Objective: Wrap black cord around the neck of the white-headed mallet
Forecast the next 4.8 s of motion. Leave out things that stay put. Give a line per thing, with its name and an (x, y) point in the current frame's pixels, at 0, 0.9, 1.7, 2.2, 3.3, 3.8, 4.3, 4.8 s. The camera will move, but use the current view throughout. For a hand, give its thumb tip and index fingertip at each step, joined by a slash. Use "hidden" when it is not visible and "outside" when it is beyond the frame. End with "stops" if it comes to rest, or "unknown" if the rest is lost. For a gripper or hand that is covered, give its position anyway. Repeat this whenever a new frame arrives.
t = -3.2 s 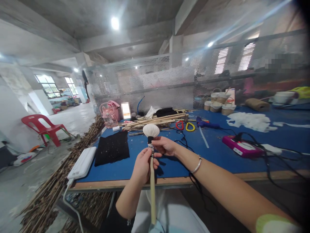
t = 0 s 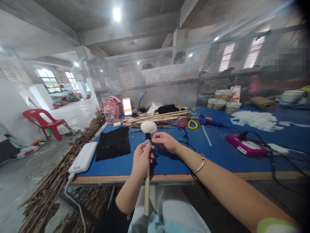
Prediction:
white-headed wooden mallet: (148, 159) (148, 159) (139, 157) (140, 155) (139, 162) (141, 160) (144, 157) (144, 156)
black cord: (188, 142) (189, 142) (190, 156) (188, 149) (184, 159) (178, 164) (183, 167) (184, 168)
left hand: (152, 143)/(150, 144) (151, 144)/(149, 145) (140, 137)/(143, 141) (147, 137)/(147, 143) (146, 142)/(148, 146) (148, 142)/(150, 146) (152, 136)/(152, 139) (143, 135)/(145, 143)
right hand: (152, 140)/(155, 141) (152, 141)/(155, 142) (161, 141)/(157, 136) (174, 138)/(167, 129) (179, 162)/(187, 157) outside (154, 140)/(147, 143) (148, 137)/(156, 139)

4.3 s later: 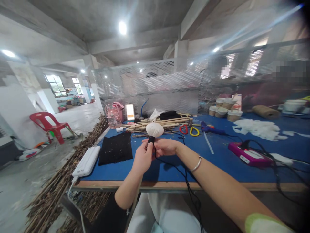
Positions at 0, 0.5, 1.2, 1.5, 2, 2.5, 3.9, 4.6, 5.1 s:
left hand: (153, 142)/(154, 145) (145, 141)/(147, 149) (144, 145)/(145, 149) (144, 145)/(144, 149) (145, 145)/(143, 149) (150, 148)/(154, 152) (149, 150)/(144, 149) stops
right hand: (156, 146)/(149, 148) (150, 142)/(158, 145) (151, 145)/(153, 147) (152, 144)/(152, 147) (152, 143)/(153, 146) (153, 145)/(149, 146) (150, 145)/(153, 148) stops

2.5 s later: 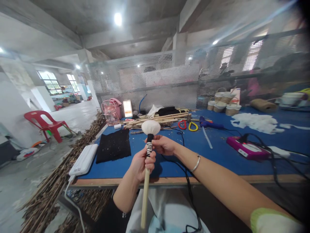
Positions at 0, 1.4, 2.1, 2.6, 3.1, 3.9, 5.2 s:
black cord: (186, 172) (185, 174) (185, 174) (185, 175) (184, 175) (183, 176) (179, 178)
left hand: (148, 145)/(152, 148) (148, 147)/(143, 146) (148, 147)/(141, 146) (147, 147)/(144, 146) (151, 148)/(144, 145) (146, 147)/(146, 147) (147, 147)/(150, 150)

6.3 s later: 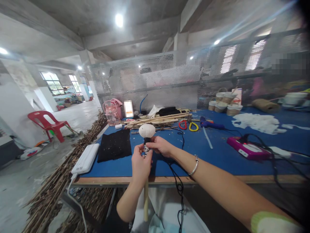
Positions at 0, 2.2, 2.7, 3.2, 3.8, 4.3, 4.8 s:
white-headed wooden mallet: (146, 164) (140, 168) (119, 159) (133, 167) stops
black cord: (178, 180) hidden hidden (213, 170) (148, 184) stops
left hand: (154, 149)/(146, 145) (138, 143)/(144, 148) (114, 139)/(120, 141) (132, 145)/(138, 149) stops

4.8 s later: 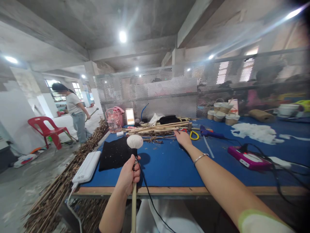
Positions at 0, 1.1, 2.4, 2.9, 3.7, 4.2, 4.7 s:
white-headed wooden mallet: (135, 176) (134, 169) (139, 166) (136, 167) (146, 168) (148, 169) (144, 169)
black cord: (149, 195) (163, 197) (166, 200) (174, 192) (178, 197) (178, 194) (178, 190)
left hand: (134, 153)/(140, 158) (142, 149)/(143, 155) (148, 150)/(147, 155) (144, 148)/(144, 154) (149, 152)/(146, 154) (150, 153)/(149, 154) (145, 154)/(143, 155)
right hand: (175, 131)/(173, 134) (180, 159)/(186, 160) (145, 159)/(145, 157) (145, 151)/(144, 151) (148, 147)/(158, 153) stops

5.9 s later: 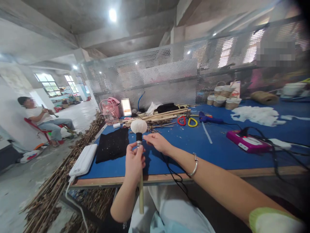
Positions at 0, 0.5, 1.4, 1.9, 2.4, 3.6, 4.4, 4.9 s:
left hand: (144, 144)/(139, 144) (139, 146)/(141, 150) (138, 146)/(137, 147) (137, 147)/(142, 148) (148, 146)/(141, 142) (150, 147)/(143, 143) (141, 146)/(140, 145) (148, 145)/(143, 142)
right hand: (143, 137)/(152, 144) (141, 141)/(149, 146) (143, 141)/(148, 143) (141, 143)/(145, 144) (142, 140)/(147, 143) stops

